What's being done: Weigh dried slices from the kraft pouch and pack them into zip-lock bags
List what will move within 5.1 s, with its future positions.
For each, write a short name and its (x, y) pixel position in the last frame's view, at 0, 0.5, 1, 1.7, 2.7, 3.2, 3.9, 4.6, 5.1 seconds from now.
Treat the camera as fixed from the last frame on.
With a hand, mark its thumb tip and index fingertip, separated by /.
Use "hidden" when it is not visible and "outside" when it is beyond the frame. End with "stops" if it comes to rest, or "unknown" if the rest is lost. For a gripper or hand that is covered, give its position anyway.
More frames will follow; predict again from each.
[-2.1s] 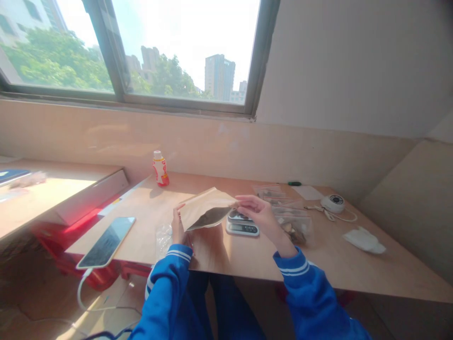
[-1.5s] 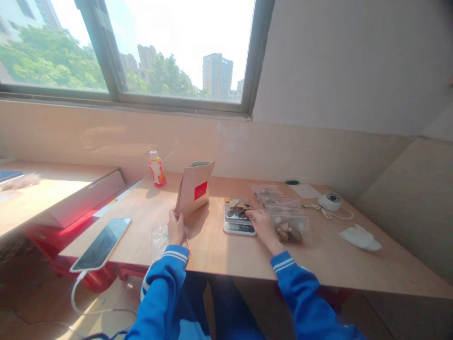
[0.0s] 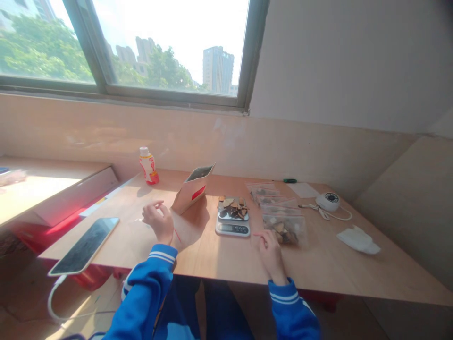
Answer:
kraft paper pouch with red label: (193, 190) (200, 193) (178, 206) stops
clear zip-lock bag: (147, 232) (147, 232) (147, 232) (162, 252) (228, 226) (221, 214) (215, 213) stops
left hand: (160, 206)/(162, 202) (182, 207)/(187, 197) (164, 209)/(168, 198) (158, 227)/(158, 221) (207, 226)/(208, 227) (200, 216)/(199, 213) stops
right hand: (262, 238)/(254, 237) (261, 238)/(253, 235) (218, 241)/(209, 237) (175, 252)/(174, 255) (250, 225)/(237, 220) (238, 215)/(239, 203) (246, 211)/(242, 206) (236, 191)/(233, 186) (241, 214)/(237, 210)

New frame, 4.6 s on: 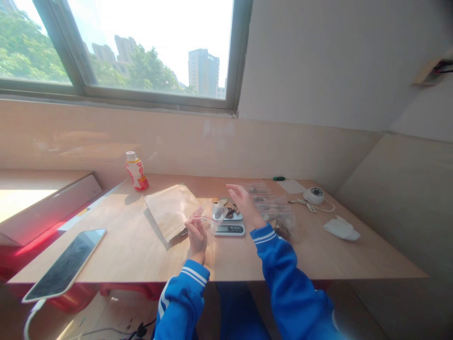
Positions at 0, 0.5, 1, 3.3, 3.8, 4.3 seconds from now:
clear zip-lock bag: (211, 217) (209, 217) (209, 217) (201, 222) stops
pile of dried slices: (229, 210) (229, 210) (228, 210) (208, 218) (205, 223) (202, 229)
right hand: (230, 192)/(226, 187) (235, 214)/(231, 210) (239, 203)/(238, 202) (221, 207)/(218, 200) (225, 209)/(218, 209) (231, 197)/(229, 192)

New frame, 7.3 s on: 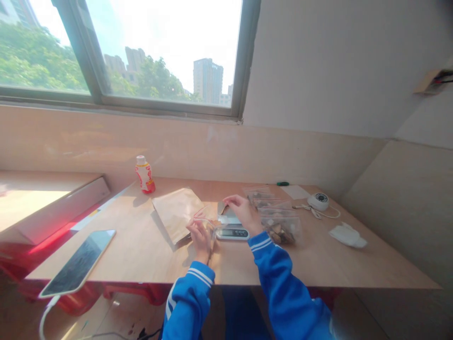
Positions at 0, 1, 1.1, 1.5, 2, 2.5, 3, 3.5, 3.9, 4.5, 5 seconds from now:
clear zip-lock bag: (210, 227) (225, 231) (226, 232) (234, 232) (236, 235) (233, 243) (233, 244) (231, 244) (233, 245) stops
pile of dried slices: (210, 233) (224, 237) (226, 239) (233, 237) (235, 239) (233, 247) (233, 248) (231, 249) (233, 249) stops
left hand: (199, 221)/(197, 219) (214, 216)/(216, 214) (215, 216)/(221, 215) (224, 226)/(227, 225) (224, 225)/(226, 224) (219, 227)/(220, 227) (218, 228)/(218, 227) (218, 227)/(218, 228) (217, 228)/(218, 228) (216, 229)/(218, 231) (224, 230)/(222, 230)
right hand: (227, 202)/(225, 202) (221, 218)/(217, 212) (226, 214)/(222, 211) (253, 214)/(244, 216) (256, 222)/(253, 217) (252, 228)/(246, 228) (254, 228)/(247, 227) (252, 228)/(248, 228) (253, 228)/(249, 229) (255, 229)/(253, 231) (250, 229)/(248, 229)

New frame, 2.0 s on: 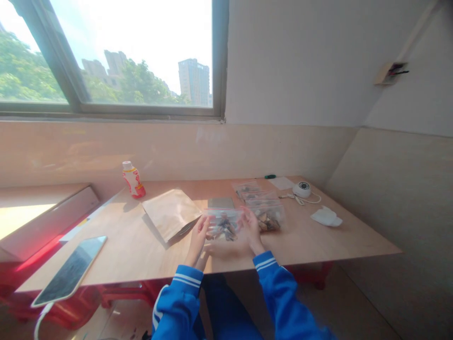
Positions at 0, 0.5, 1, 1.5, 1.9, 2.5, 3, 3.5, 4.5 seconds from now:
clear zip-lock bag: (224, 227) (222, 235) stops
pile of dried slices: (223, 230) (222, 239) stops
left hand: (211, 219)/(214, 218) (207, 222)/(210, 222) (207, 222)/(207, 222) (206, 222)/(207, 223) stops
right hand: (241, 213)/(240, 209) (239, 219)/(234, 221) (240, 219)/(236, 219) (239, 219)/(236, 220) (240, 219)/(237, 221) (242, 220)/(241, 222) (238, 220)/(237, 221) stops

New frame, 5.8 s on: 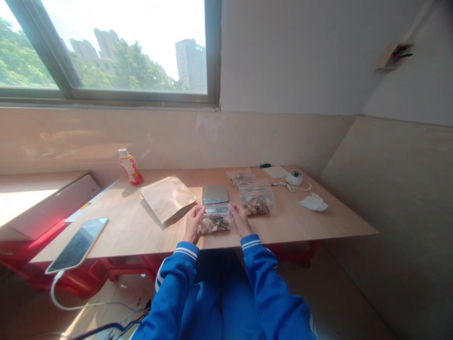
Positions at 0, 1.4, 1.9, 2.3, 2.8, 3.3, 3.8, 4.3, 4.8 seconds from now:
clear zip-lock bag: (215, 220) (215, 222) (216, 221) (215, 221) (214, 222) (214, 221) (252, 209) (255, 210) (255, 212)
pile of dried slices: (215, 224) (215, 226) (216, 225) (215, 225) (214, 224) (214, 224) (254, 213) (252, 217) (251, 218)
left hand: (205, 208)/(206, 208) (210, 210)/(210, 209) (211, 210)/(210, 210) (212, 211)/(212, 211) (214, 212)/(215, 212) (215, 212)/(214, 213) (200, 207)/(207, 209) (201, 208)/(209, 212) (202, 209)/(209, 214)
right hand: (229, 206)/(228, 207) (223, 208)/(223, 209) (223, 209)/(223, 210) (218, 211)/(218, 212) (216, 212)/(215, 211) (215, 211)/(215, 212) (256, 200)/(255, 198) (255, 206)/(251, 197) (255, 208)/(251, 202)

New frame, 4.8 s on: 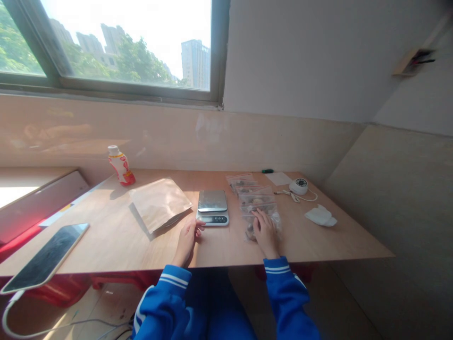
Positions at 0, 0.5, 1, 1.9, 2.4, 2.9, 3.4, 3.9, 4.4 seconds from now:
kraft paper pouch with red label: (161, 206) (161, 206) (161, 200) (166, 201) (173, 206) stops
clear zip-lock bag: (256, 225) (257, 224) (258, 225) (257, 225) (257, 225) (257, 226) (193, 245) (187, 234) (190, 233)
pile of dried slices: (252, 231) (253, 231) (253, 232) (253, 232) (253, 232) (252, 232) (192, 251) (187, 241) (190, 238)
left hand: (197, 219)/(205, 224) (195, 220)/(202, 221) (160, 221)/(161, 217) (146, 174)/(144, 179) (154, 194)/(144, 196) (167, 220)/(172, 214) (184, 224)/(188, 230) (189, 213)/(191, 218) (185, 213)/(184, 225)
right hand: (256, 220)/(252, 213) (257, 220)/(252, 213) (257, 219)/(252, 214) (257, 219)/(252, 214) (257, 218)/(252, 214) (257, 220)/(255, 217) (191, 219)/(195, 220) (184, 211)/(187, 215) (187, 215)/(190, 220)

